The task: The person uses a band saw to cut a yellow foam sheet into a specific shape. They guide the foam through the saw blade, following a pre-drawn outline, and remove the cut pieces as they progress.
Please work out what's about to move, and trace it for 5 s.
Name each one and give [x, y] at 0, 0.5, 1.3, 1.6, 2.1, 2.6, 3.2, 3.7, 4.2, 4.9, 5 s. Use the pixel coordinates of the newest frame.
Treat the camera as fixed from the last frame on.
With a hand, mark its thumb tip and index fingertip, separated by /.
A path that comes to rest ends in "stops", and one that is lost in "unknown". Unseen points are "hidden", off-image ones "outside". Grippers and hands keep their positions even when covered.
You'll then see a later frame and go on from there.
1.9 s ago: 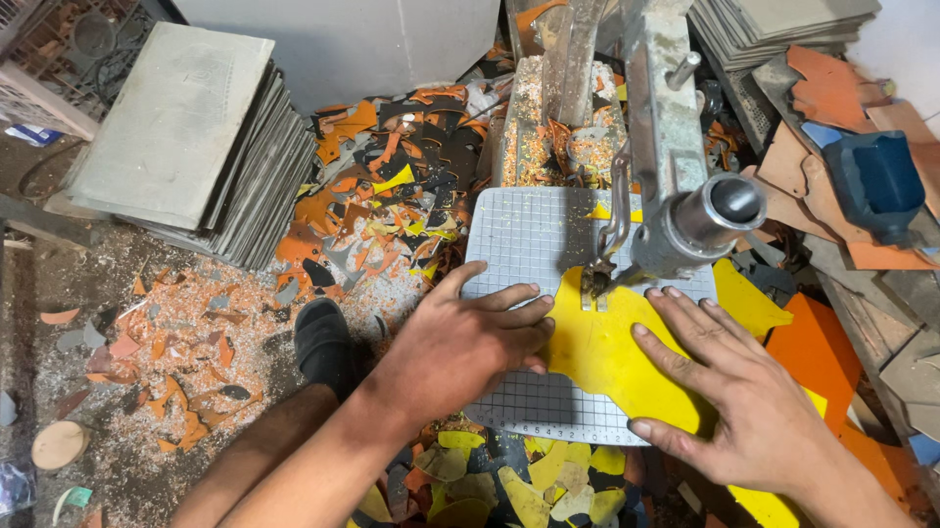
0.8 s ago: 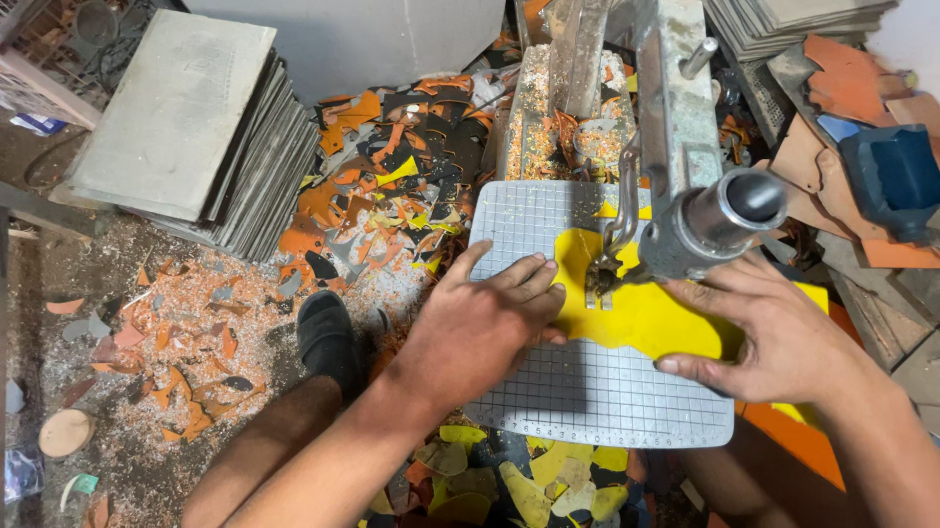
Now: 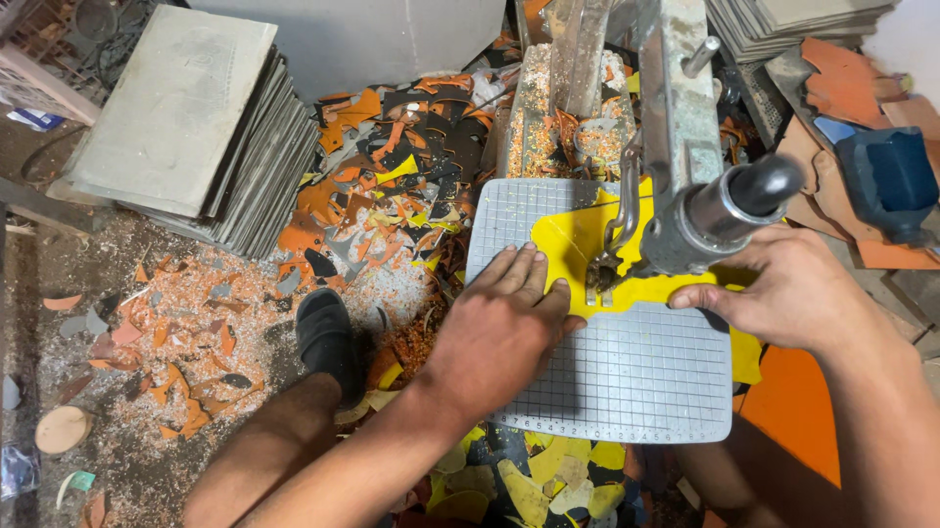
large yellow foam sheet: [646, 279] [596, 228] [584, 182] [581, 183] [692, 289] [698, 357] [683, 338] [680, 330] [714, 289] [666, 306] [664, 304]
small curved yellow foam piece: hidden hidden hidden hidden [576, 297] [581, 300] [579, 294] [570, 276] [563, 249] hidden hidden
left hand: [581, 325]/[554, 296] [518, 301]/[552, 283] [554, 310]/[538, 296] [557, 321]/[567, 268] [572, 329]/[556, 281] [585, 334]/[557, 289] [567, 311]/[556, 281] [579, 306]/[557, 265] [575, 282]/[545, 252] [570, 375]/[572, 312] [569, 371]/[575, 311]
right hand: [676, 306]/[701, 272] [697, 239]/[694, 224] [656, 205]/[658, 185] [638, 225]/[637, 194] [662, 302]/[678, 254] [655, 418]/[676, 349] [637, 380]/[663, 321] [638, 357]/[663, 298] [659, 287]/[691, 252] [627, 344]/[637, 280] [631, 339]/[643, 278]

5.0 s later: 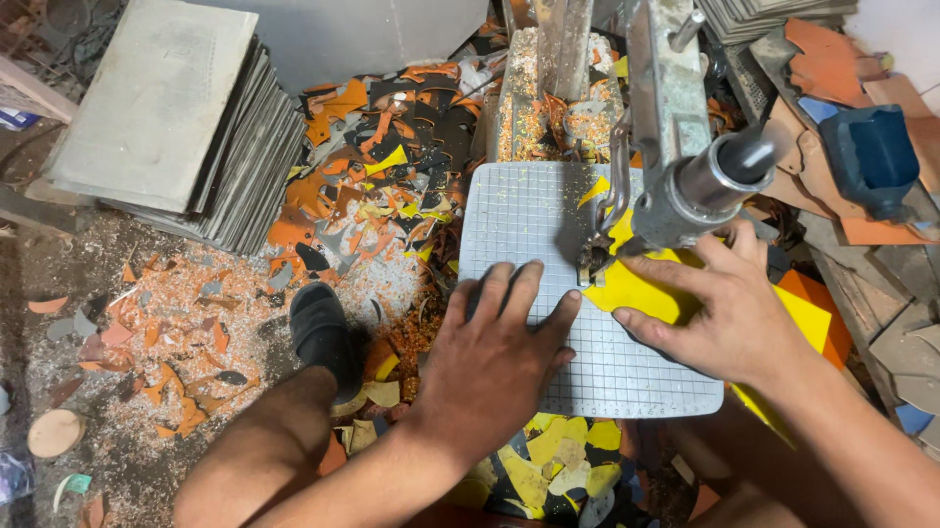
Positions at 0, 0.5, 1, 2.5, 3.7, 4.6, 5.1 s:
large yellow foam sheet: [656, 290] [651, 289] [650, 288] [572, 353] [566, 335] [548, 299] [549, 270]
left hand: [565, 357]/[570, 298] [566, 352]/[568, 292] [564, 353]/[565, 295] [562, 448]/[552, 355] [562, 407]/[547, 335] [551, 367]/[540, 298] [530, 332]/[535, 274]
right hand: [624, 325]/[635, 265] [620, 316]/[637, 265] [611, 307]/[635, 264] [657, 413]/[630, 351] [643, 378]/[619, 328] [629, 347]/[619, 293] [616, 332]/[619, 281]

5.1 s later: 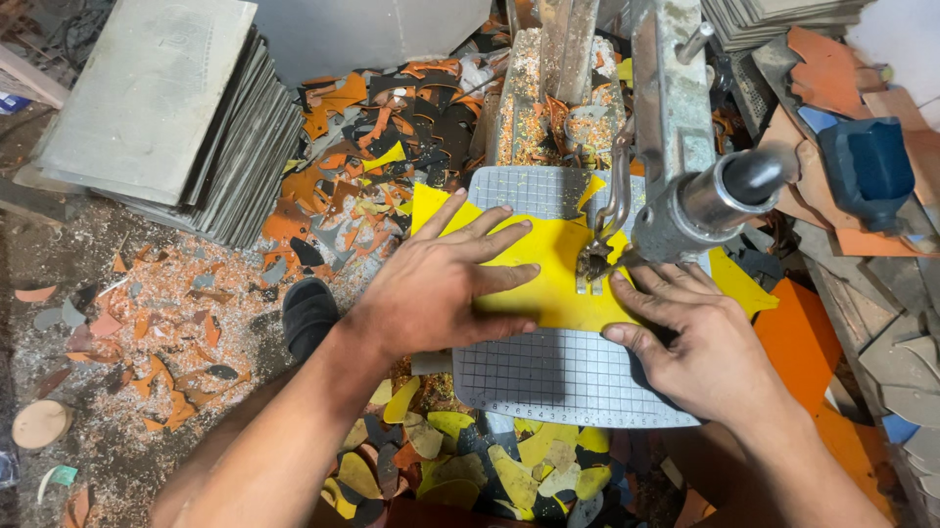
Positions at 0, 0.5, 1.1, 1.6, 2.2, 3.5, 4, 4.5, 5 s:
large yellow foam sheet: [546, 271] [547, 242] [556, 192] [582, 176] [596, 174] [630, 235] [632, 218] [623, 198] [593, 186]
left hand: [525, 335]/[533, 276] [527, 308]/[534, 257] [534, 253]/[534, 202] [546, 227]/[543, 173] [562, 209]/[550, 149] [562, 361]/[555, 307] [554, 345]/[556, 291] [553, 310]/[554, 258] [547, 400]/[551, 342]
right hand: [612, 336]/[617, 284] [609, 320]/[627, 278] [623, 336]/[631, 287] [647, 330]/[638, 293] [623, 322]/[616, 245] [608, 315]/[629, 282] [616, 301]/[638, 279] [620, 279]/[619, 246] [628, 370]/[627, 343]

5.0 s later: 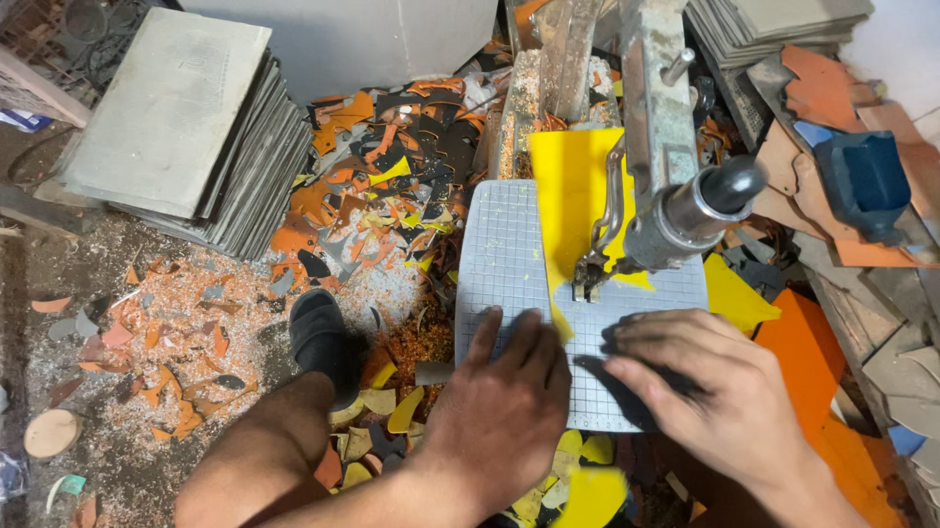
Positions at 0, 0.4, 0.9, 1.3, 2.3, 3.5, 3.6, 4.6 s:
large yellow foam sheet: [583, 198] [532, 230] [519, 266] [519, 266] [520, 271] [506, 290] [502, 296] [576, 384]
left hand: [542, 405]/[546, 349] [506, 284]/[519, 225] [491, 334]/[508, 281] [492, 332]/[507, 280] [502, 342]/[514, 300] [544, 360]/[543, 333] [551, 370]/[552, 333] [515, 404]/[524, 338]
right hand: [621, 374]/[619, 348] [617, 335]/[615, 316] [621, 324]/[622, 307] [616, 320]/[622, 302] [633, 319]/[622, 305] [634, 251]/[638, 241] [627, 254]/[638, 240] [622, 409]/[619, 347]

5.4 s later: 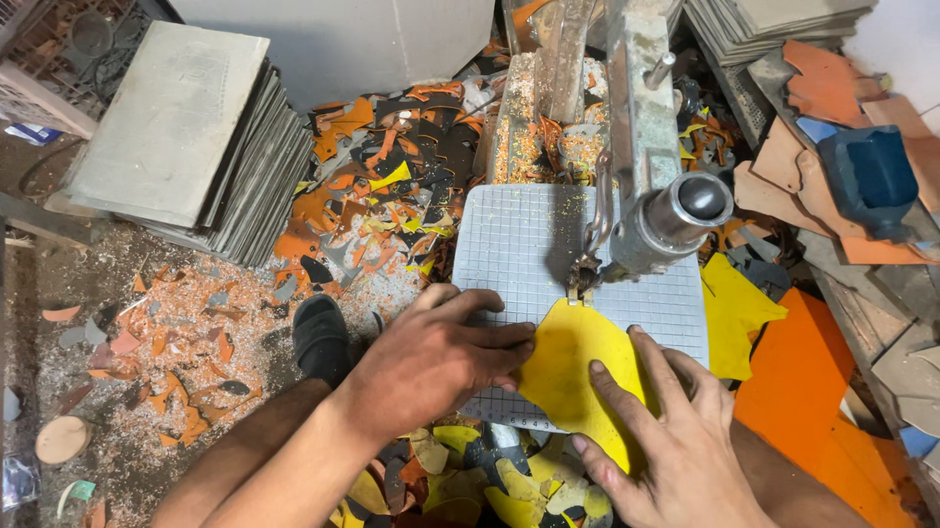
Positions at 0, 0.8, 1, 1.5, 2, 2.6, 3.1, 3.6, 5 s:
large yellow foam sheet: [585, 374] [587, 365] [591, 362] [599, 351] [604, 339] [609, 318] [614, 297] [610, 283] [554, 220]
left hand: [502, 379]/[520, 363] [494, 364]/[529, 348] [498, 365]/[536, 348] [495, 360]/[535, 337] [496, 347]/[535, 321] [495, 330]/[535, 305] [522, 329]/[538, 288] [528, 320]/[535, 279] [543, 318]/[520, 305]
right hand: [581, 449]/[596, 373] [589, 432]/[598, 356] [596, 420]/[602, 347] [594, 404]/[601, 333] [600, 388]/[604, 316] [608, 366]/[611, 294] [624, 339]/[636, 280] [626, 315]/[639, 267] [622, 236]/[631, 190]

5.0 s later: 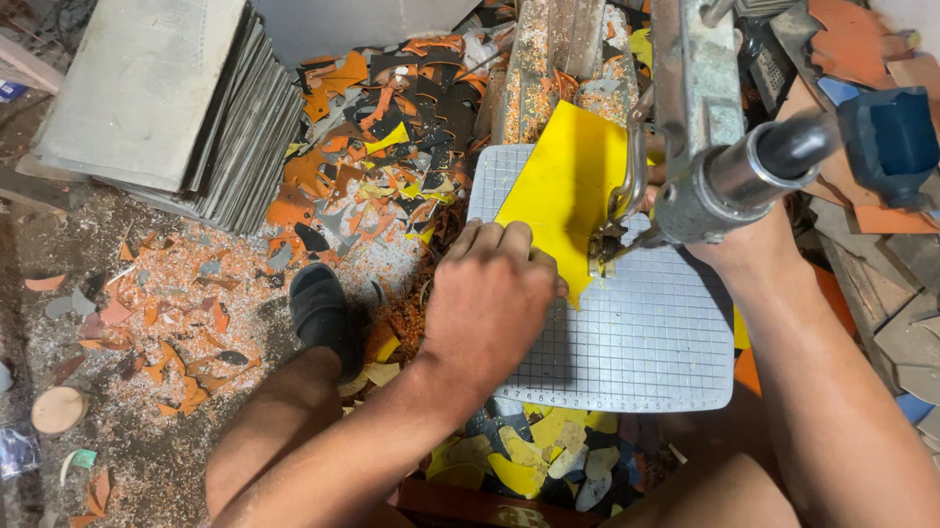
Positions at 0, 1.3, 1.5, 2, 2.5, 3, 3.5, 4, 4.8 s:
large yellow foam sheet: [570, 183] [656, 337] [657, 335] [658, 335] [660, 331] [660, 338] [659, 334] [665, 327] [664, 296]
small curved yellow foam piece: hidden [577, 278] [578, 279] [580, 278] [578, 274] [580, 283] [577, 279] [580, 278] [571, 246]
left hand: [558, 289]/[533, 276] [569, 317]/[554, 296] [571, 317]/[556, 299] [564, 317]/[561, 299] [575, 310]/[559, 291] [560, 318]/[573, 305] [562, 318]/[570, 301] [572, 311]/[571, 295] [573, 283]/[572, 258]
right hand: [644, 200]/[655, 150] [616, 376]/[639, 320] [624, 370]/[637, 317] [625, 370]/[638, 317] [626, 358]/[640, 308] [630, 373]/[642, 321] [625, 369]/[638, 318] [629, 360]/[644, 308] [634, 326]/[650, 272]

